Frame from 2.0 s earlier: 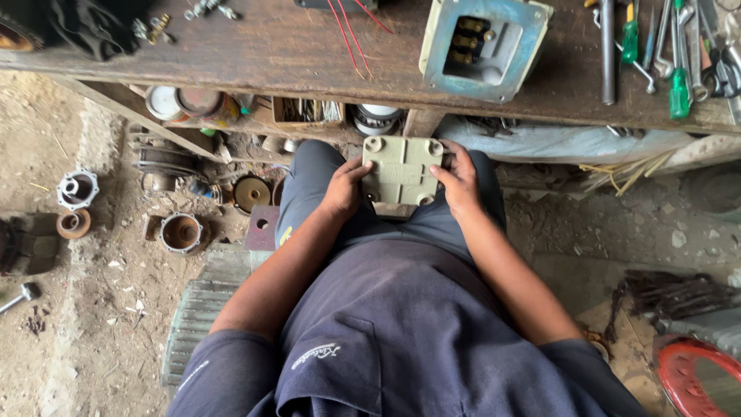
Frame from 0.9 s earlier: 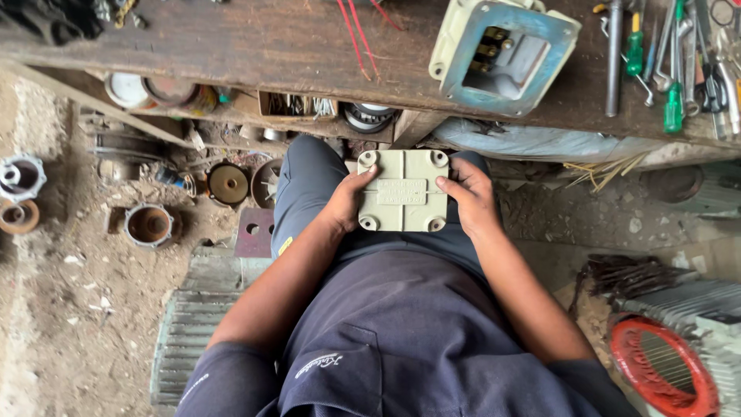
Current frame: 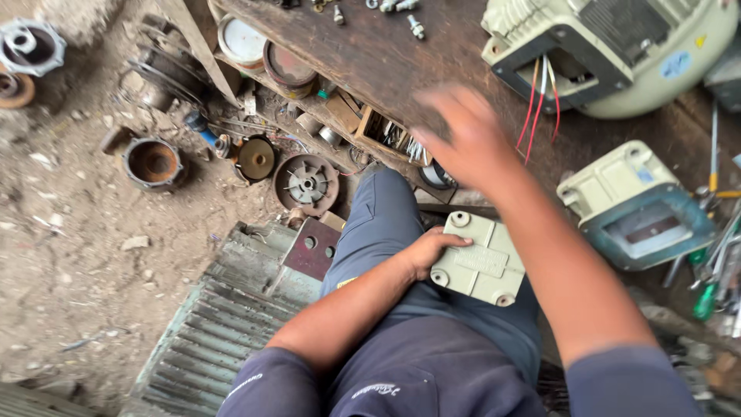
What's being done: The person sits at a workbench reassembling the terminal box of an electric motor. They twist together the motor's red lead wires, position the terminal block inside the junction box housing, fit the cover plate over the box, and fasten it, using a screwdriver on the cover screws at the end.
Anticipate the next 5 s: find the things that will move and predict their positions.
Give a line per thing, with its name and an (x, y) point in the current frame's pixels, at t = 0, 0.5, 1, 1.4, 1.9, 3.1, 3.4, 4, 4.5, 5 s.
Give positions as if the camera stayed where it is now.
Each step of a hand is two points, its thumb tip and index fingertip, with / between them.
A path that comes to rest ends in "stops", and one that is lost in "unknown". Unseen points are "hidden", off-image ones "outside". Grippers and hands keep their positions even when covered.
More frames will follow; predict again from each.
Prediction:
pale green square cover plate: (482, 259) (459, 251) (469, 255) (524, 314) (548, 319) (643, 240) (640, 237) (639, 235) (642, 234) (646, 241)
small silver bolt: hidden hidden (501, 258) (589, 323) (630, 344) (679, 244) (676, 241) (682, 238) (684, 235) (697, 246)
left hand: (468, 242)/(479, 238) (461, 231)/(474, 226) (461, 252)/(468, 243) (513, 303)/(515, 299) (541, 314)/(540, 307) (665, 214)/(641, 195) (661, 211)/(636, 194) (651, 205)/(623, 191) (657, 200)/(628, 185) (650, 201)/(623, 187)
right hand: (419, 135)/(422, 95) (328, 18)/(326, 5) (504, 264)/(506, 252) (593, 333)/(594, 325) (633, 348)/(639, 343) (680, 248)/(691, 243) (676, 244)/(688, 239) (679, 242)/(691, 238) (687, 239)/(691, 235) (698, 249)/(710, 241)

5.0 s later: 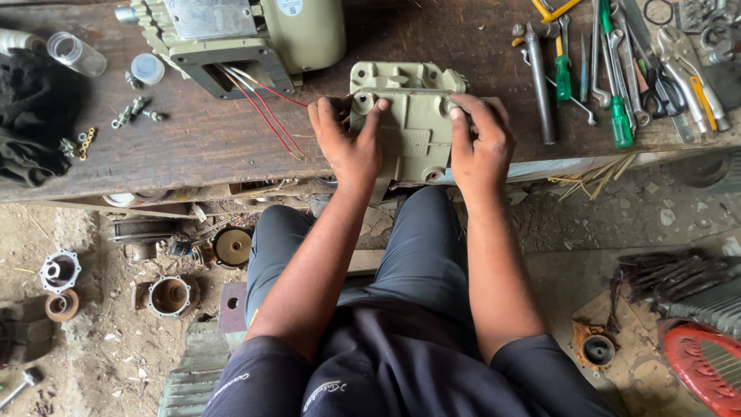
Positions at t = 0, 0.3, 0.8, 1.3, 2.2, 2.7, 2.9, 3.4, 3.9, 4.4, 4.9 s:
left hand: (383, 102)/(350, 109) (384, 99)/(351, 105) (384, 105)/(351, 103) (384, 100)/(351, 91) (387, 98)/(357, 92) (389, 96)/(357, 92) (389, 98)/(357, 93) (389, 96)/(355, 93) (391, 94)/(356, 94) (390, 98)/(357, 94) (387, 108)/(354, 102)

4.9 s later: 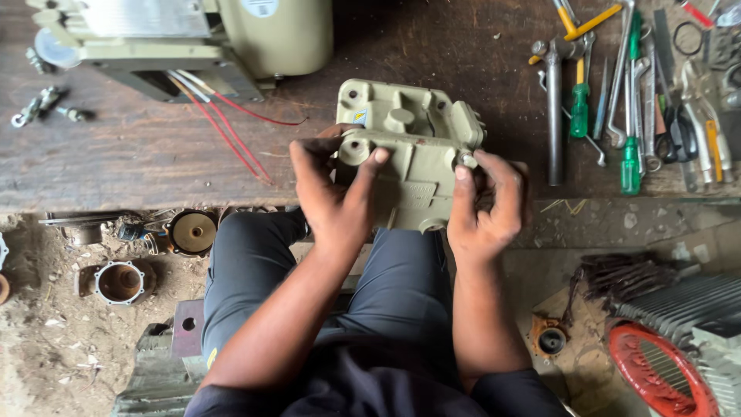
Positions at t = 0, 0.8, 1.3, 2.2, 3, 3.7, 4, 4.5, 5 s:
pale green square cover plate: (411, 182) (399, 180) (394, 178) (394, 185) (389, 182) (387, 183) (392, 180) (395, 179) (403, 176)
pale green terminal box housing: (405, 114) (408, 120) (404, 127) (407, 124) (403, 128) (402, 129) (405, 125) (407, 120) (415, 107)
small silver bolt: (467, 161) (471, 145) (467, 150) (476, 152) (469, 141) (464, 148) (468, 139) (472, 137) (488, 138)
left hand: (378, 154)/(337, 142) (376, 171)/(348, 138) (375, 173)/(333, 132) (366, 182)/(318, 154) (350, 187)/(304, 156) (357, 184)/(309, 155) (359, 182)/(313, 151) (366, 175)/(315, 143) (371, 153)/(326, 131)
right hand: (466, 167)/(480, 155) (457, 189)/(477, 177) (449, 202)/(476, 189) (444, 205)/(464, 179) (441, 197)/(461, 180) (440, 203)/(459, 187) (439, 194)/(458, 181) (445, 185)/(465, 177) (457, 161)/(469, 152)

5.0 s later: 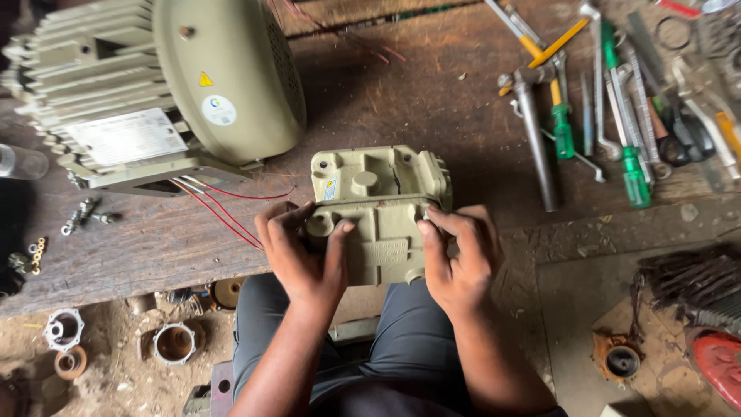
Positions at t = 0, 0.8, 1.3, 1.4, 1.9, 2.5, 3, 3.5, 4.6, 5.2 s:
pale green square cover plate: (376, 241) (384, 242) (393, 230) (396, 231) (389, 245) (375, 247) (377, 246) (387, 241) (412, 251) (399, 251)
pale green terminal box housing: (377, 176) (377, 176) (370, 177) (371, 177) (367, 184) (371, 182) (373, 182) (355, 192) (354, 225) (333, 230)
small silver bolt: (424, 214) (420, 233) (435, 211) (436, 214) (421, 236) (415, 230) (394, 227) stops
left hand: (348, 221)/(301, 211) (351, 204)/(315, 190) (363, 196)/(320, 188) (363, 196)/(322, 188) (352, 206)/(313, 201) (351, 226)/(313, 205) (352, 227)/(314, 206) (352, 236)/(317, 229) (400, 282)/(359, 255) (386, 268)/(339, 222)
right hand: (425, 220)/(433, 212) (433, 218)/(428, 207) (447, 196)/(444, 173) (445, 196)/(439, 181) (434, 216)/(430, 209) (423, 232)/(434, 218) (412, 264)/(446, 232) (437, 229)/(440, 203) (447, 211)/(453, 187) (402, 320)/(439, 236)

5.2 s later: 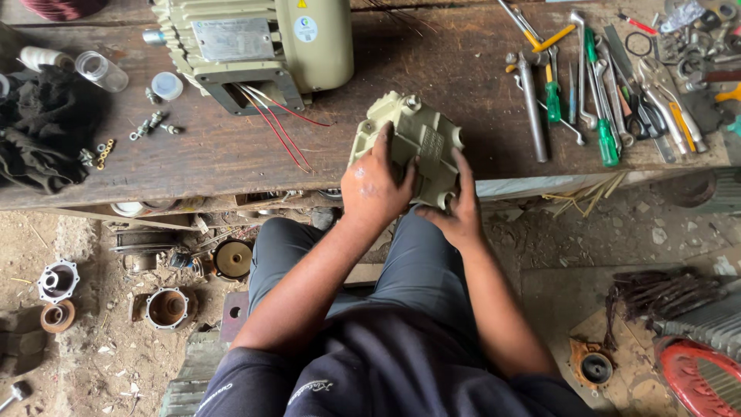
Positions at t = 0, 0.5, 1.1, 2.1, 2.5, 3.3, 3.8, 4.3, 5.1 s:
small silver bolt: (412, 102) (412, 102) (399, 103) (393, 101) (405, 96) stops
left hand: (415, 162)/(384, 120) (412, 165)/(382, 121) (399, 158)/(373, 122) (413, 156)/(381, 121) (412, 153)/(381, 121) (413, 159)/(379, 123) (421, 162)/(381, 120) stops
right hand: (421, 213)/(455, 153) (444, 173)/(468, 134) (406, 106)/(406, 93) (406, 92)/(410, 85) (421, 97)/(419, 80) (416, 92)/(413, 83) (422, 93)/(419, 85) stops

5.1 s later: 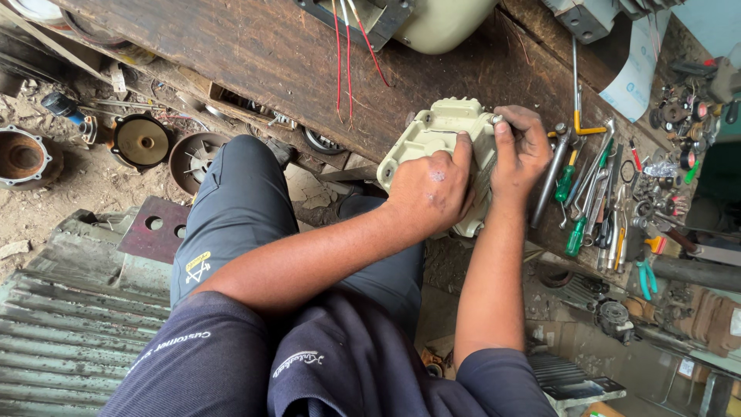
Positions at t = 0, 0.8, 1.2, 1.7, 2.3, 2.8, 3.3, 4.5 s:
pale green square cover plate: (482, 175) (480, 172) (471, 173) (477, 176) (486, 162) stops
small silver bolt: (496, 119) (497, 121) (495, 119) (503, 125) (514, 118) (522, 121) (518, 127) (519, 127)
left hand: (472, 189)/(458, 131) (472, 199)/(459, 129) (447, 209)/(460, 132) (457, 207)/(473, 146) (467, 211)/(469, 140) (470, 217)/(475, 146) (465, 222)/(471, 152) (461, 225)/(470, 155)
right hand: (500, 124)/(504, 116) (504, 125)/(502, 114) (503, 122)/(503, 109) (508, 131)/(504, 118) (518, 126)/(514, 110) (529, 126)/(536, 114) (526, 135)/(530, 130) (525, 131)/(530, 125)

